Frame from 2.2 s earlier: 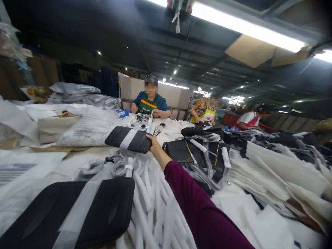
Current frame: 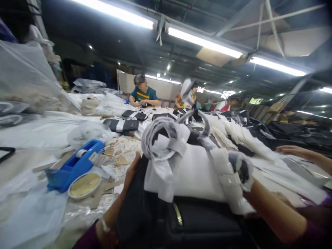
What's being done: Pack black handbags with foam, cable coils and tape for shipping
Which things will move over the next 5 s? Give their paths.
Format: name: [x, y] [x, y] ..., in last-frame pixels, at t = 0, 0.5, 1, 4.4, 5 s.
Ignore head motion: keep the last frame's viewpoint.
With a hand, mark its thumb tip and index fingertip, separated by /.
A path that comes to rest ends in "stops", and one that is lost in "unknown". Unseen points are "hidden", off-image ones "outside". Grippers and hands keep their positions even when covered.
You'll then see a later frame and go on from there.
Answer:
black handbag with foam-wrapped straps: hidden [168, 192] [168, 182] [169, 181] [167, 180]
grey plastic-wrapped coil: hidden [192, 169] [191, 161] [190, 158] [190, 157]
grey plastic-wrapped coil: hidden [143, 169] [144, 160] [149, 154] [150, 155]

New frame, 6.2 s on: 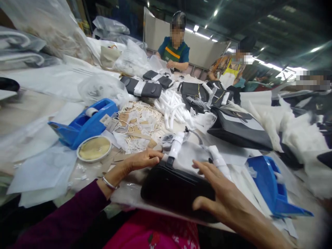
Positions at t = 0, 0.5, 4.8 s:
black handbag with foam-wrapped straps: [183, 181] [178, 179] [203, 182]
left hand: [161, 160]/[170, 167] [158, 170]/[160, 170] unknown
right hand: [197, 195]/[196, 167] [187, 195]/[181, 174] [213, 187]/[213, 174]

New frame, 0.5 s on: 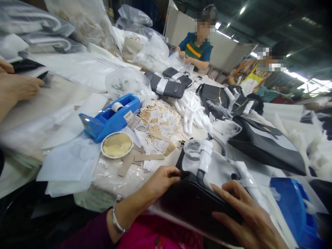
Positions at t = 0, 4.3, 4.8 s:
black handbag with foam-wrapped straps: [207, 194] [234, 201] [260, 211]
grey plastic-wrapped coil: hidden [249, 176] [270, 185]
right hand: [217, 212]/[210, 187] [240, 206]/[241, 192] [265, 215]/[267, 200]

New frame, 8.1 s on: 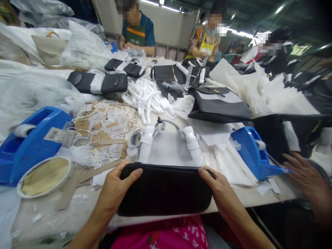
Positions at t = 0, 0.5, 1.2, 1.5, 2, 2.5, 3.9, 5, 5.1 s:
grey plastic-wrapped coil: hidden hidden [193, 136] [188, 138] [185, 144] [177, 146] [185, 144] stops
grey plastic-wrapped coil: [135, 140] [135, 138] [136, 137] [136, 137] [136, 137] [136, 137] [152, 135] [154, 144] [152, 146]
left hand: [141, 170]/[134, 174] [144, 165]/[135, 159] [176, 159]/[184, 156] [177, 159]/[184, 151] [172, 157]/[179, 141] [167, 152]/[178, 145] [156, 146]/[151, 132] [154, 138]/[151, 135] [153, 138]/[150, 138]
right hand: [200, 170]/[199, 179] [193, 164]/[193, 175] [188, 148]/[202, 130] [187, 150]/[195, 131] [190, 152]/[185, 142] [181, 147]/[176, 144] [161, 149]/[157, 143] [160, 154]/[155, 147] [156, 155]/[154, 149]

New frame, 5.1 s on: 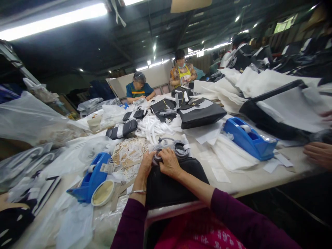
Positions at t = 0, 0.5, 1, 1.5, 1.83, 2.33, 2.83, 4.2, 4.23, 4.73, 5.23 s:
right hand: [161, 162]/[158, 158] [161, 161]/[158, 164] [166, 165]/[161, 162] [177, 162]/[173, 163] [182, 147]/[185, 137] [182, 148]/[183, 135] [171, 166]/[169, 167] unknown

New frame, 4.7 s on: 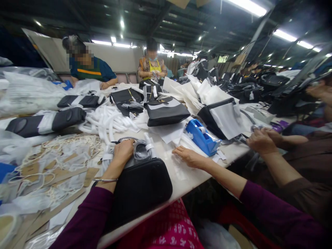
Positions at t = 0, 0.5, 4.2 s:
black handbag with foam-wrapped straps: [134, 185] [134, 185] [142, 183]
grey plastic-wrapped coil: [142, 151] [142, 151] [134, 150]
left hand: [132, 145]/[134, 144] [131, 145]/[134, 145] [94, 142]/[96, 140]
right hand: [185, 159]/[172, 157] [178, 154]/[175, 157] unknown

